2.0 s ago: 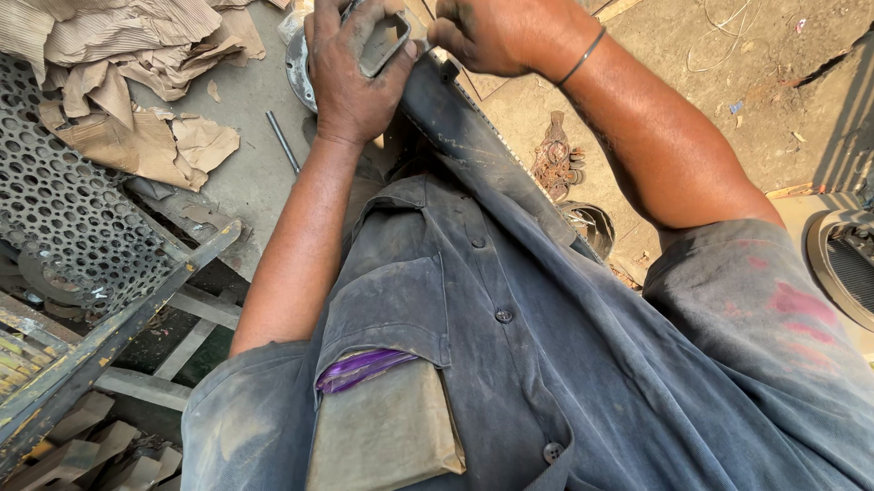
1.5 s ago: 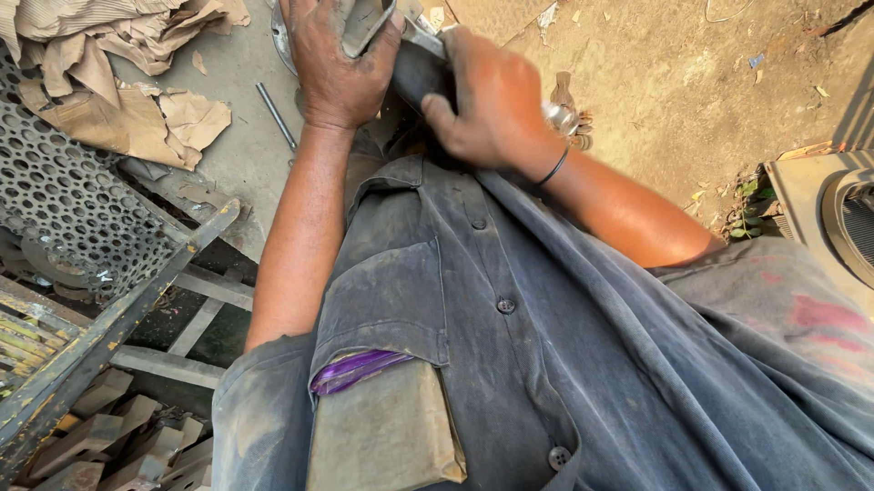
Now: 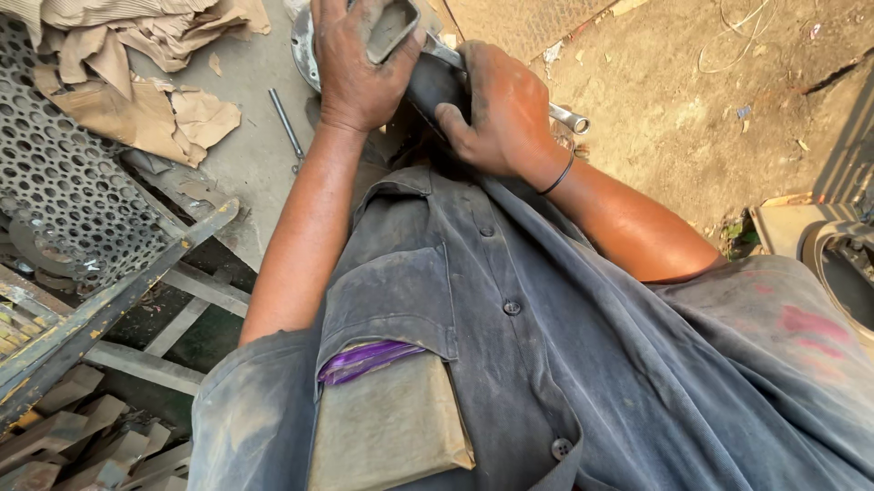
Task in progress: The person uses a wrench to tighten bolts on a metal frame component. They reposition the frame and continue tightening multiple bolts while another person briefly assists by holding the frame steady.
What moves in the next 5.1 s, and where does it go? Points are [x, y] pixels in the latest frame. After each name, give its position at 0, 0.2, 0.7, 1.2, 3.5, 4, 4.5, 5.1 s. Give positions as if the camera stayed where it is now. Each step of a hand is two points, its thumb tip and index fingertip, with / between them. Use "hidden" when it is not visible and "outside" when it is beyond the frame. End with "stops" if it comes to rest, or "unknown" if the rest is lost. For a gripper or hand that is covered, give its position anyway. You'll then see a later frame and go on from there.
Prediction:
silver ring wrench: [498, 82] [531, 42] [483, 32] [494, 84] hidden hidden [507, 20] outside
metal-framed radiator with bracket: [444, 102] [480, 131] [490, 133] [446, 107] hidden hidden [466, 133] [461, 117]
right hand: [446, 99]/[461, 56] [461, 33]/[483, 37] [450, 42]/[477, 39] [455, 64]/[466, 48] unknown

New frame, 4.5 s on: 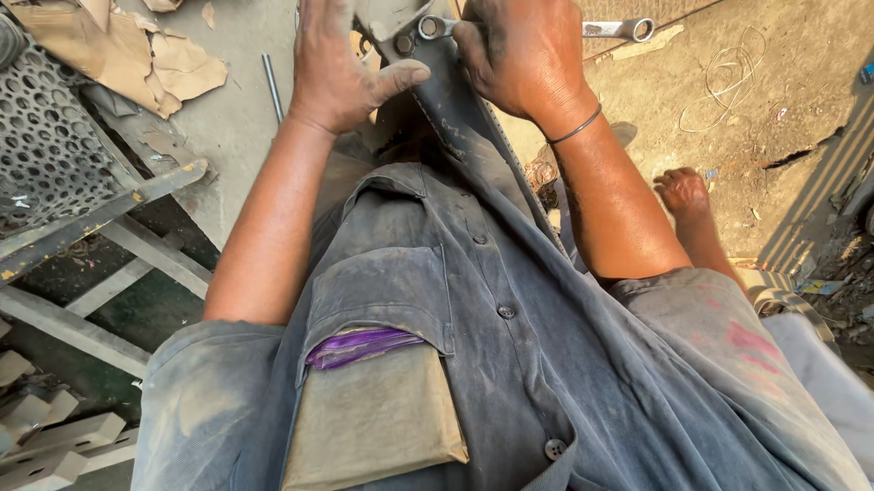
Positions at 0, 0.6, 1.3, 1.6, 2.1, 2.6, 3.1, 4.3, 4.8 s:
silver ring wrench: [535, 29] [533, 4] [523, 25] [527, 8] [445, 104] [446, 95] outside [519, 31] [443, 85]
metal-framed radiator with bracket: [471, 136] [465, 116] [465, 120] [471, 128] [447, 92] [440, 73] [444, 102] [459, 81] [433, 60]
left hand: [406, 71]/outside [382, 30]/[390, 10] [392, 45]/[404, 18] [402, 53]/[408, 27] [406, 60]/[411, 29] [399, 37]/[401, 5] [388, 39]/[391, 9] [395, 15]/outside [383, 26]/outside
right hand: [461, 33]/[476, 32] [456, 4]/[470, 4] [449, 30]/[457, 26] [443, 36]/[454, 20] [437, 92]/[442, 92] [428, 77]/[436, 60] [419, 27]/[439, 24] [428, 12]/[446, 14] [419, 71]/[433, 66]

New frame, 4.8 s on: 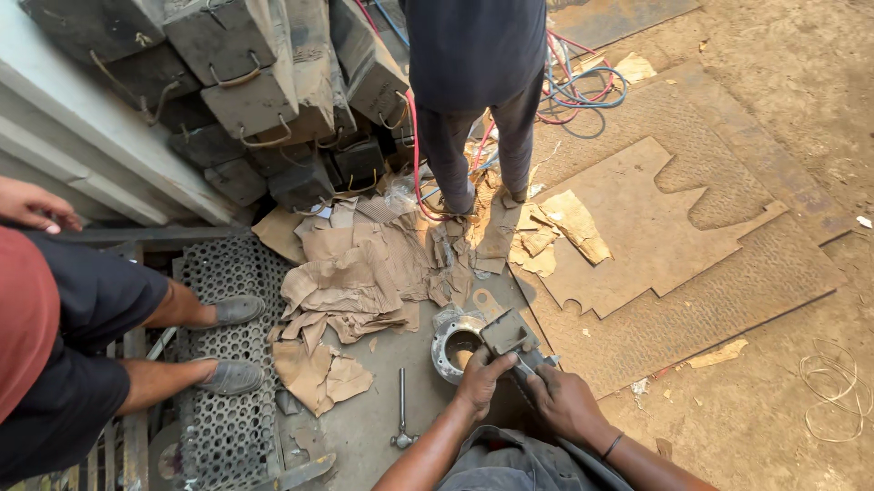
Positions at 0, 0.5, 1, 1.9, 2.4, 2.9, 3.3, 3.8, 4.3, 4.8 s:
silver ring wrench: [546, 390] [565, 401] [586, 368] [575, 350] [556, 417] [582, 382] [546, 423] [574, 363] [579, 411] [549, 431]
metal-framed radiator with bracket: [539, 375] [545, 394] [581, 443] [575, 445] [548, 400] [567, 451] [546, 412] [557, 435] [556, 429] [549, 418]
left hand: [513, 357]/[516, 342] [515, 362]/[518, 346] [517, 367]/[520, 352] [515, 376]/[515, 357] [517, 376]/[518, 359] [513, 379]/[512, 359] [515, 379]/[517, 363] [513, 378]/[514, 361] [516, 378]/[517, 362] [517, 382]/[517, 369]
right hand: [532, 380]/[539, 380] [534, 383]/[538, 377] [538, 365]/[547, 368] [537, 368]/[544, 364] [532, 409]/[536, 402] [536, 375]/[545, 380] [529, 416]/[534, 403] [534, 373]/[543, 376] [538, 390]/[544, 394] [532, 416]/[539, 402]

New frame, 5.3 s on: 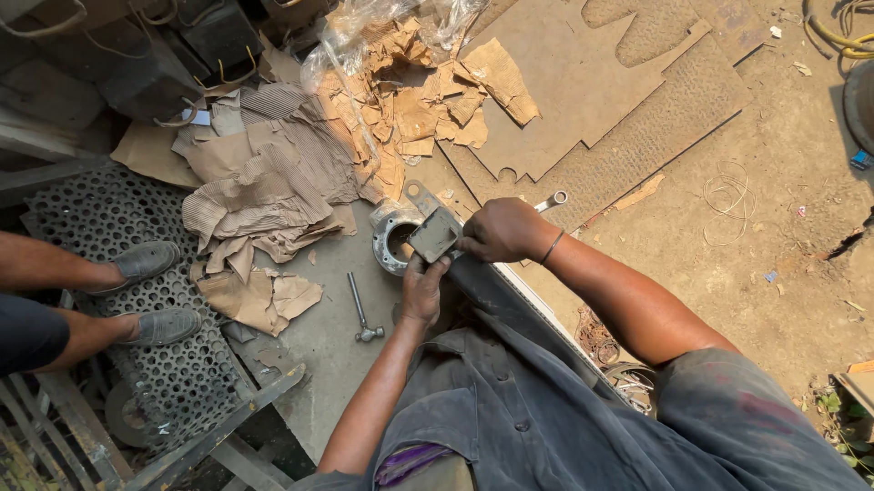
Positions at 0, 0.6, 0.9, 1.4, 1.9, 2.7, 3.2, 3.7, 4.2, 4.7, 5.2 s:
silver ring wrench: [508, 225] [517, 267] [511, 229] [528, 262] [512, 228] [527, 243] [507, 225] [506, 299] [507, 239] [495, 288] [504, 228]
metal-framed radiator with bracket: [512, 300] [508, 299] [520, 306] [528, 317] [536, 322] [545, 326] [550, 320] [519, 286] [511, 304] [486, 283] [509, 303]
right hand: [468, 247]/[481, 243] [477, 264]/[486, 264] [467, 245]/[478, 241] [487, 260]/[497, 259] [476, 244]/[486, 236] [479, 252]/[488, 250] [495, 232]/[523, 226] [516, 324]/[529, 326] [520, 238]/[545, 243] [507, 307]/[521, 309] [512, 230]/[537, 222]

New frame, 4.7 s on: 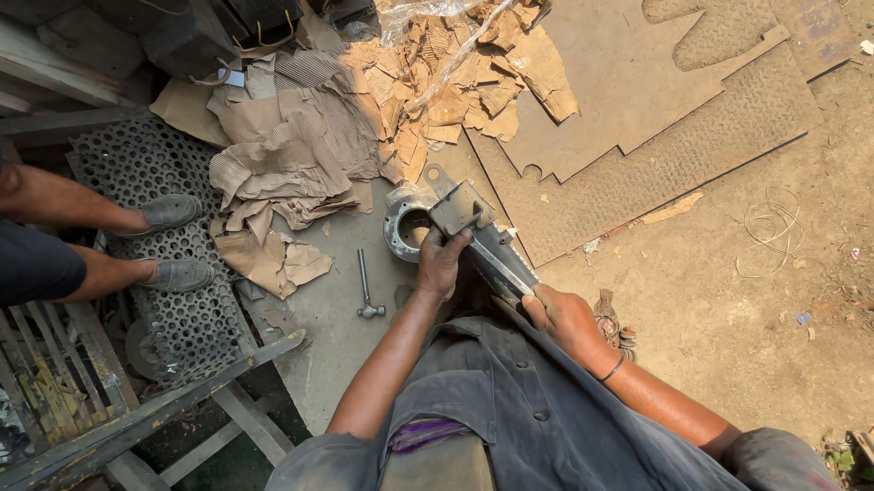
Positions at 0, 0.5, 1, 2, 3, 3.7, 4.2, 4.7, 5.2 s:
silver ring wrench: [516, 280] [537, 222] [533, 305] [534, 298] [538, 295] [534, 300] [549, 231] [536, 301] [566, 236]
metal-framed radiator with bracket: [508, 273] [528, 297] [519, 293] [522, 289] [527, 291] [521, 284] [542, 310] [523, 292] [597, 323]
left hand: [467, 231]/[466, 214] [468, 238]/[467, 217] [480, 253]/[477, 233] [487, 257]/[484, 238] [484, 255]/[481, 233] [487, 252]/[484, 235] [488, 253]/[484, 232] [485, 258]/[481, 236] [501, 253]/[502, 235]
right hand: [525, 300]/[538, 305] [546, 224]/[571, 221] [545, 318]/[562, 334] [555, 322]/[571, 340] [549, 307]/[567, 317] [541, 323]/[554, 328] [562, 229]/[589, 219] [553, 314]/[564, 324] [579, 228]/[603, 228]

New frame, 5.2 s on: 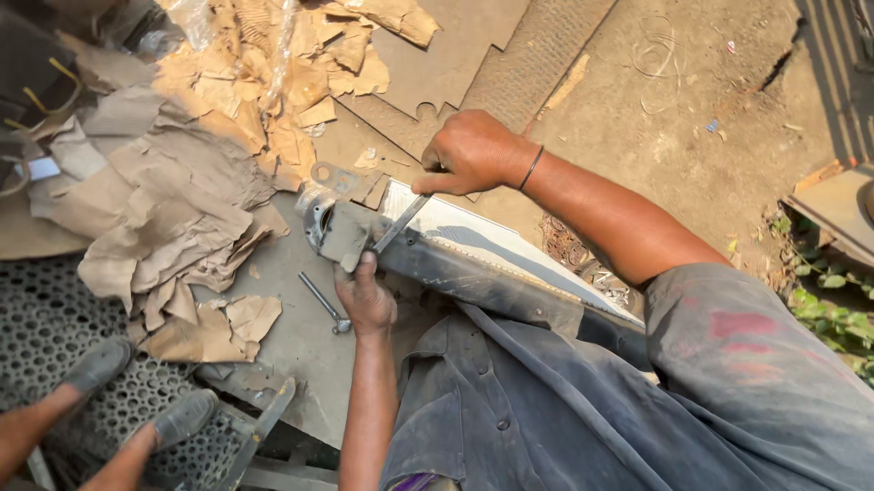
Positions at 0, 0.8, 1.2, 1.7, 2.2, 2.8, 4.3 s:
silver ring wrench: [415, 207] [414, 211] [453, 282] [433, 212] [443, 255] [410, 183] [432, 242]
metal-framed radiator with bracket: [492, 266] [503, 271] [473, 252] [484, 260] [479, 235] [487, 251] [434, 232]
left hand: [368, 257]/[362, 234] [368, 267]/[357, 240] [366, 262]/[351, 241] [365, 251]/[352, 229] [362, 233]/[355, 213] [363, 232]/[354, 206] [357, 240]/[345, 219]
right hand: [421, 194]/[446, 178] [421, 207]/[445, 184] [465, 298]/[483, 292] [442, 208]/[477, 190] [455, 265]/[468, 258] [419, 176]/[447, 156] [442, 266]/[440, 234]

